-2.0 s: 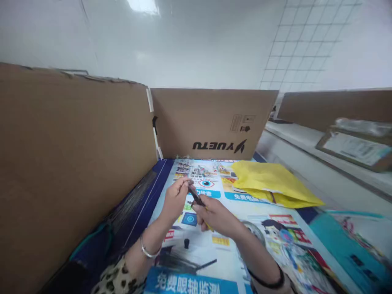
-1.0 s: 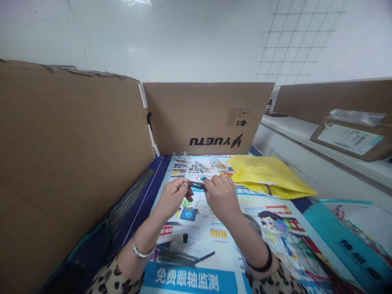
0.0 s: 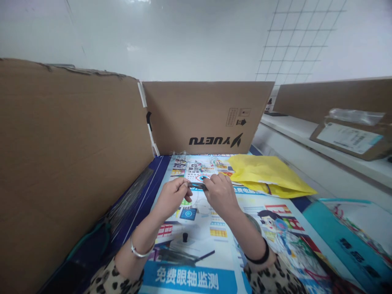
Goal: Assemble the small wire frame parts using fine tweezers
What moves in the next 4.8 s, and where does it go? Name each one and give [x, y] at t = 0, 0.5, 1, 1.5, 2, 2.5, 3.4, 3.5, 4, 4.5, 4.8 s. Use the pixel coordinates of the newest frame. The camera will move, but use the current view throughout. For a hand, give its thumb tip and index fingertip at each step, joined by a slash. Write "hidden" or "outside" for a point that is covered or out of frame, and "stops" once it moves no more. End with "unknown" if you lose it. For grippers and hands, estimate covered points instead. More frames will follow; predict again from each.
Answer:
needle-nose pliers with yellow handles: [202, 186] [202, 186] [202, 187] [201, 188] [201, 190] [202, 189] [201, 197] stops
small beaded wire frame: [189, 184] [189, 184] [190, 185] [189, 186] [189, 189] [191, 185] [190, 196] [190, 197] [190, 196] [190, 193] [190, 191]
left hand: [187, 185]/[191, 191] [188, 185]/[192, 188] [188, 185]/[194, 189] [188, 187]/[191, 195] [191, 188]/[191, 195] [190, 185]/[191, 188] [188, 197]/[189, 201] [188, 198]/[188, 202] [189, 196]/[190, 201] [191, 191]/[190, 196] [191, 190]/[190, 196]
right hand: [205, 185]/[205, 183] [207, 185]/[207, 184] [206, 186]/[206, 187] [207, 186]/[207, 188] [205, 188]/[205, 190] [199, 190]/[202, 195] [196, 200]/[197, 200] [196, 200]/[196, 202] [202, 194]/[200, 195] [196, 198]/[195, 203] [194, 202]/[194, 207]

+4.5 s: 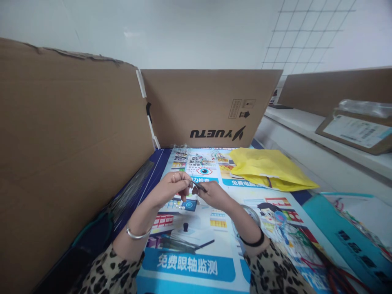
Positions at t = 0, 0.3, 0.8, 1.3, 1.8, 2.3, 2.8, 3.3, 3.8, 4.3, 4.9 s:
needle-nose pliers with yellow handles: [201, 189] [201, 188] [203, 184] [202, 181] [202, 183] [195, 197] [197, 201] [207, 202] [199, 200] [198, 201] [199, 205]
small beaded wire frame: [190, 185] [190, 183] [189, 180] [189, 178] [189, 179] [175, 212] [176, 200] [171, 201] [180, 211] [183, 208] [183, 200]
left hand: [192, 183]/[190, 187] [191, 181]/[190, 187] [188, 181]/[189, 185] [187, 181]/[189, 186] [187, 183]/[189, 187] [176, 193]/[179, 199] [175, 197]/[176, 197] [170, 201]/[173, 199] [178, 214]/[178, 216] [182, 216]/[185, 215] [182, 201]/[184, 198]
right hand: [197, 189]/[195, 195] [195, 194]/[194, 199] [198, 185]/[201, 189] [206, 183]/[205, 183] [203, 184]/[204, 185] [193, 201]/[198, 202] [197, 204]/[201, 203] [205, 206]/[211, 204] [205, 198]/[204, 199] [206, 200]/[204, 201] [206, 202]/[204, 204]

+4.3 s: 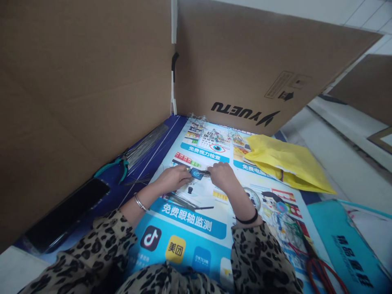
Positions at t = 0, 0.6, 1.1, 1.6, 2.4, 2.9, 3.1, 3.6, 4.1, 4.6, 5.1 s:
needle-nose pliers with yellow handles: [206, 172] [206, 176] [205, 176] [191, 172] [195, 190] [191, 198] [192, 197] [207, 190] [226, 179] [214, 178] [212, 176]
small beaded wire frame: [191, 174] [192, 168] [187, 163] [188, 161] [188, 166] [185, 162] [185, 158] [187, 165] [197, 169] [197, 171] [200, 174]
left hand: [190, 180]/[192, 180] [192, 168]/[193, 167] [188, 165]/[186, 159] [184, 162]/[188, 156] [186, 167]/[191, 162] [182, 159]/[186, 158] [181, 156]/[185, 155] [186, 162]/[190, 163] [196, 171]/[199, 170] [192, 174]/[194, 175] [195, 177]/[195, 178]
right hand: [214, 174]/[211, 174] [214, 176]/[211, 176] [215, 177]/[212, 177] [202, 176]/[192, 172] [199, 193]/[199, 192] [191, 207]/[194, 204] [195, 205]/[195, 203] [203, 195]/[201, 195] [217, 186]/[213, 178] [209, 184]/[207, 186] [209, 184]/[207, 185]

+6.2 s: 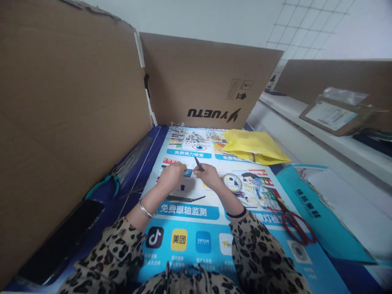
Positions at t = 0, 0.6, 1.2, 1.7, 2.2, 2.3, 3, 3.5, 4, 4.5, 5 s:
left hand: [183, 171]/[184, 173] [181, 172]/[185, 173] [184, 171]/[187, 173] [186, 172]/[188, 173] [189, 169]/[188, 170] [188, 169]/[188, 170] [189, 169]/[189, 170] [189, 171]/[188, 172] [189, 172]/[192, 167] [189, 169]/[191, 170] [180, 162]/[180, 165]

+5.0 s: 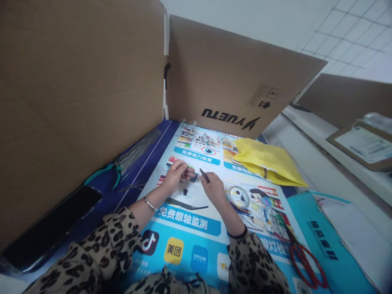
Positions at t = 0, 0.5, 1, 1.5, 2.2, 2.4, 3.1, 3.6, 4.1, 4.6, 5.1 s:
needle-nose pliers with yellow handles: [205, 176] [200, 179] [199, 180] [199, 181] [198, 181] [198, 181] [198, 183] [200, 188] [201, 186] [200, 180] [197, 183]
small beaded wire frame: [189, 169] [189, 172] [190, 174] [190, 174] [190, 175] [190, 174] [189, 174] [192, 177] [191, 173] [190, 173] [188, 176]
left hand: [188, 164]/[187, 167] [188, 164]/[187, 168] [191, 167]/[188, 170] [192, 167]/[189, 171] [192, 168]/[189, 172] [192, 168]/[189, 172] [190, 167]/[188, 170] [193, 171]/[192, 174] [192, 169]/[192, 172] [191, 170]/[190, 173] [192, 170]/[189, 174]
right hand: [202, 177]/[202, 178] [205, 179]/[204, 177] [204, 179]/[202, 177] [204, 180]/[202, 177] [203, 179]/[203, 178] [203, 179]/[202, 179] [201, 185]/[200, 183] [195, 191]/[199, 197] [196, 190]/[199, 195] [204, 181]/[202, 179] [203, 181]/[200, 178]

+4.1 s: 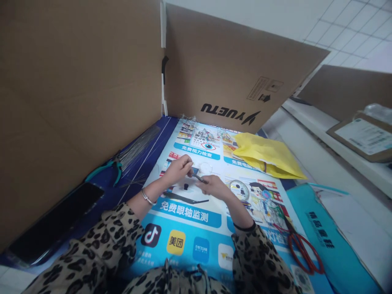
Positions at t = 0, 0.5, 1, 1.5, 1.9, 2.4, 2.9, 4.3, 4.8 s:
small beaded wire frame: [192, 168] [191, 168] [189, 171] [191, 171] [191, 170] [193, 170] [193, 171] [179, 161] [182, 162]
left hand: [193, 164]/[193, 167] [191, 165]/[191, 168] [192, 164]/[189, 169] [194, 167]/[191, 171] [194, 167]/[191, 172] [193, 167]/[193, 169] [193, 169]/[193, 168] [178, 160]/[179, 160] [183, 161]/[181, 161]
right hand: [196, 184]/[200, 189] [204, 176]/[203, 174] [203, 176]/[200, 173] [201, 177]/[200, 173] [201, 176]/[199, 174] [200, 181]/[200, 181] [198, 183]/[200, 184] [202, 176]/[202, 175] [204, 178]/[202, 175]

